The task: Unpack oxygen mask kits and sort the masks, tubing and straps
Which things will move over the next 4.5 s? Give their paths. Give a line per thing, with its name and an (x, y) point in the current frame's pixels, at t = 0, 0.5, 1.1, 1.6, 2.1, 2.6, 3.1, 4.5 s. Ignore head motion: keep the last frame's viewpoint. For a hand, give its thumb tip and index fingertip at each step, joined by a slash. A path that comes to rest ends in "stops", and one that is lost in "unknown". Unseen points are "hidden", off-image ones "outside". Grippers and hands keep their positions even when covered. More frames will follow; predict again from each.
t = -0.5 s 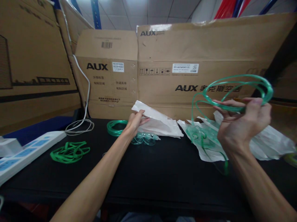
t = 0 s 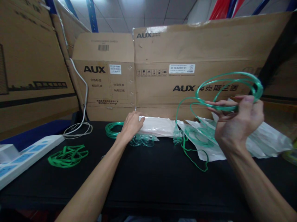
coiled green tubing: (228, 92) (236, 87) (233, 87) (232, 76) (218, 83) (190, 149) (181, 163) (173, 153)
clear green oxygen mask: (178, 136) (180, 138) (182, 141) (178, 157) (171, 165) (156, 185) (157, 197) (202, 183)
green elastic strap: (195, 155) (199, 155) (204, 155) (200, 156) (180, 160) (164, 175) (164, 185) (179, 184)
left hand: (145, 118)/(144, 114) (157, 129)/(154, 126) (163, 133)/(159, 129) (165, 146)/(173, 133) (171, 169)/(164, 156) (151, 182)/(149, 171) (153, 178)/(153, 189) (170, 175)/(171, 162)
right hand: (249, 96)/(241, 98) (262, 91)/(249, 94) (261, 88)/(246, 91) (266, 74)/(246, 83) (252, 84)/(233, 90) (201, 144)/(198, 140) (185, 152)/(186, 160) (192, 184)/(184, 174)

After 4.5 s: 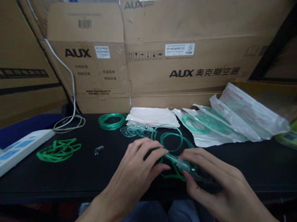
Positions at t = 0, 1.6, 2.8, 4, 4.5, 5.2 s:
coiled green tubing: (168, 142) (167, 154) (145, 161) (150, 163) (154, 164) (146, 142)
clear green oxygen mask: (197, 171) hidden (169, 135) stops
green elastic strap: (174, 173) hidden (186, 156) stops
left hand: (165, 164)/(166, 152) (162, 179)/(165, 164) (123, 159)/(131, 153) (122, 153)/(129, 154) (135, 183)/(147, 168) (132, 132)/(142, 117)

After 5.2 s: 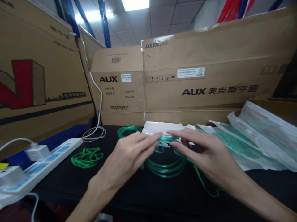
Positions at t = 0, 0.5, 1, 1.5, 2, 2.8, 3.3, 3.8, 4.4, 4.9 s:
coiled green tubing: (166, 157) (130, 125) (129, 132) stops
clear green oxygen mask: (185, 152) (185, 152) (185, 152) (183, 154) (182, 158) (182, 141) (191, 136) (191, 136) (181, 150) (181, 151)
green elastic strap: (207, 185) (207, 185) (207, 185) (211, 178) (200, 182) (192, 164) (175, 157) (176, 153) (172, 146) (172, 148)
left hand: (154, 146)/(162, 134) (125, 119)/(122, 124) (132, 118)/(130, 116) (175, 148)/(178, 147) (174, 153)/(176, 151) (175, 145)/(174, 142) (172, 137)/(173, 148) (173, 136)/(173, 144) (176, 150)/(176, 149) (175, 152)/(174, 155)
right hand: (173, 144)/(167, 133) (183, 131)/(178, 127) (185, 140)/(182, 143) (189, 156)/(184, 148) (187, 159)/(176, 153) (184, 140)/(177, 133) (196, 135)/(187, 126) (197, 136)/(189, 127) (181, 149)/(176, 141) (181, 151)/(175, 145)

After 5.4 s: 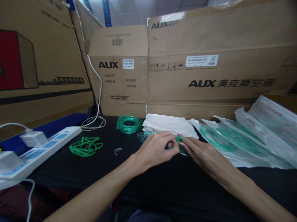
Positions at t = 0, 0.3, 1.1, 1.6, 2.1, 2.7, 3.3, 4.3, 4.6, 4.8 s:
clear green oxygen mask: (183, 146) (183, 148) (183, 142) (184, 139) (185, 138) (190, 138) (188, 138) (185, 139) (189, 135) (195, 132)
green elastic strap: (174, 143) (174, 143) (179, 152) (178, 163) (177, 152) (186, 156) (182, 151) (181, 154) (183, 156) (184, 160)
left hand: (176, 145)/(174, 148) (177, 144)/(177, 147) (181, 144)/(175, 143) (181, 156)/(179, 159) (180, 144)/(182, 140) (179, 149)/(176, 145) (183, 145)/(178, 148) (179, 150)/(172, 157) (179, 159)/(173, 166) (184, 158)/(179, 164)
right hand: (184, 147)/(177, 139) (182, 147)/(179, 148) (186, 143)/(182, 145) (193, 141)/(184, 138) (188, 140)/(182, 132) (190, 135)/(185, 131) (185, 140)/(181, 133) (181, 148)/(175, 129) (187, 141)/(183, 125) (190, 137)/(190, 121)

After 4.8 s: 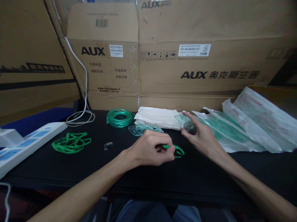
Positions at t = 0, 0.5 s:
left hand: (175, 148)/(169, 155) (174, 154)/(179, 146)

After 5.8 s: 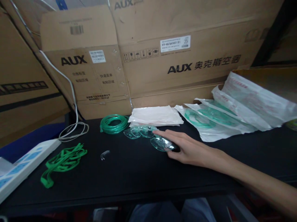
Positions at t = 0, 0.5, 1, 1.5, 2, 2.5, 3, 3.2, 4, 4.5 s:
clear green oxygen mask: (163, 144) (164, 137) (164, 137) (161, 138) (166, 141) (168, 142) stops
right hand: (168, 151)/(152, 133) (164, 145)/(160, 136) (161, 150)/(160, 131) (159, 140)/(154, 130) (160, 142)/(155, 138) (162, 138)/(162, 145) (163, 136)/(158, 143) (164, 137)/(164, 148) (164, 133)/(163, 143) (166, 135)/(165, 137)

